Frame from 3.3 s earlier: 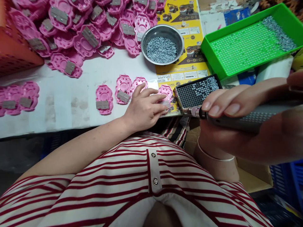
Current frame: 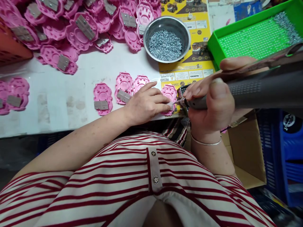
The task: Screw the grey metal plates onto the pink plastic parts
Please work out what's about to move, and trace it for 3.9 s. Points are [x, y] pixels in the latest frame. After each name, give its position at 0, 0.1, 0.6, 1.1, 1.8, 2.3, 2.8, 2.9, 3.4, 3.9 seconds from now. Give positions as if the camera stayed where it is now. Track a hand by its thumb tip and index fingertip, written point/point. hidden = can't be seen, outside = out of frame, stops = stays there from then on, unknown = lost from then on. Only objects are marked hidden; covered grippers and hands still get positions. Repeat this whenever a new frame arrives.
grey electric screwdriver: hidden hidden [252, 73] [258, 88] hidden hidden [256, 111] [255, 110] hidden hidden
left hand: [167, 107]/[170, 108] [167, 107]/[170, 108] [167, 106]/[172, 107] [169, 108]/[171, 108] [172, 113]/[171, 110] [164, 105]/[168, 105] [159, 103]/[161, 104] [161, 106]/[160, 106] [164, 113]/[161, 109] [168, 119]/[166, 117]

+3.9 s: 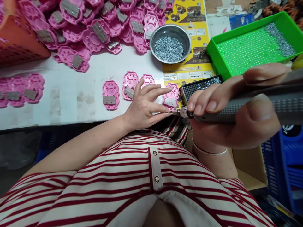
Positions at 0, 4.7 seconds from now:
left hand: [171, 115]/[169, 113] [170, 103]/[171, 106]

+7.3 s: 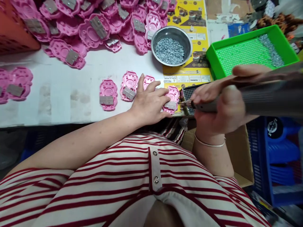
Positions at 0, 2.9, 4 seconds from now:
grey electric screwdriver: [253, 98] [236, 82] [258, 113]
left hand: [170, 111]/[171, 102] [171, 114]/[170, 103] [174, 114]/[168, 111]
right hand: [231, 89]/[243, 66] [206, 77]/[214, 59] unknown

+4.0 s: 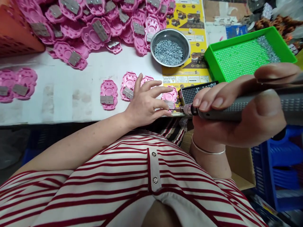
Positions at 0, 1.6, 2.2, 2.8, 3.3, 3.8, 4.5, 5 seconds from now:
grey electric screwdriver: [246, 107] hidden [226, 63] [233, 94] [236, 100] [267, 95] [268, 77] [268, 74]
pink plastic part with metal plate: [148, 81] [148, 81] [148, 81] [145, 89] [146, 89] [153, 93] [155, 94] [156, 95]
left hand: [173, 113]/[167, 110] [168, 112]/[169, 100] [168, 112]/[169, 101] [145, 98]/[146, 87] [146, 94]/[149, 91] [152, 95]/[156, 96] [154, 98]/[154, 97] [155, 98]/[157, 97]

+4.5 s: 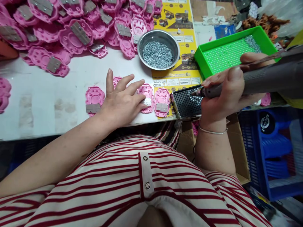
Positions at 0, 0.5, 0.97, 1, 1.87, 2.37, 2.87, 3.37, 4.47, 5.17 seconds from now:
grey electric screwdriver: [256, 81] [255, 77] [239, 92] [237, 94] hidden hidden hidden [265, 92] hidden [193, 87]
left hand: [145, 102]/[146, 101] [145, 102]/[148, 100] [147, 101]/[147, 99] [147, 101]/[147, 99] [150, 101]/[149, 100] [149, 101]/[151, 99] [149, 101]/[151, 100] [149, 103]/[150, 102] [159, 114]/[157, 109] [152, 109]/[150, 99]
right hand: [235, 70]/[249, 55] [231, 68]/[240, 58] unknown

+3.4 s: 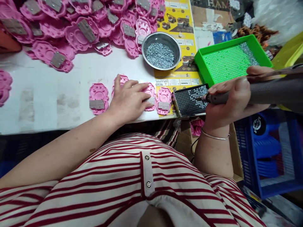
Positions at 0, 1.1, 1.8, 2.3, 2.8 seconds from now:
grey electric screwdriver: [258, 92] [210, 103] [199, 85] hidden hidden
left hand: [151, 101]/[151, 101] [161, 112]/[159, 108] [153, 107]/[152, 98] [152, 106]/[153, 97] [151, 104]/[153, 99]
right hand: [237, 80]/[249, 70] [203, 95]/[201, 96] [171, 87]/[179, 65] unknown

